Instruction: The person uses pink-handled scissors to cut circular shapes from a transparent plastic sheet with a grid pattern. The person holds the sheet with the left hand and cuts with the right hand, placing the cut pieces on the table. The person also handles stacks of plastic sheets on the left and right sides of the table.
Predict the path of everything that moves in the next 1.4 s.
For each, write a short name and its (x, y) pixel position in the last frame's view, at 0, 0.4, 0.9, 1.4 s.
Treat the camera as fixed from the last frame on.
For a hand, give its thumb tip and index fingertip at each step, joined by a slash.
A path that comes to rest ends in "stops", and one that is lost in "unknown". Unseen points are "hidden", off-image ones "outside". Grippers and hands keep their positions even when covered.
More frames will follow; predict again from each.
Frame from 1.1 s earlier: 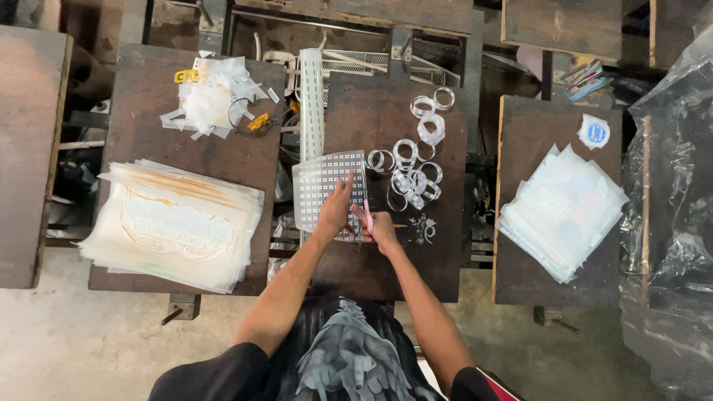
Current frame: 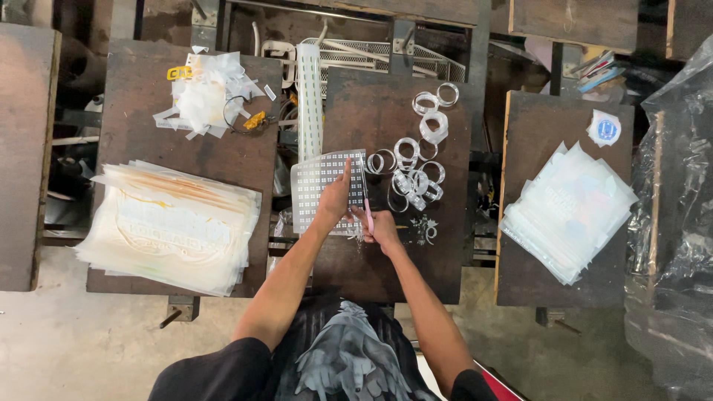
pink-handled scissors: (368, 211) (366, 211) (366, 206) (397, 214)
left hand: (346, 222)/(348, 160) (342, 203)/(349, 158) (346, 212)/(349, 160) (351, 229)/(347, 188)
right hand: (348, 209)/(364, 227) (352, 214)/(361, 226) (349, 206)/(359, 220) (377, 209)/(387, 228)

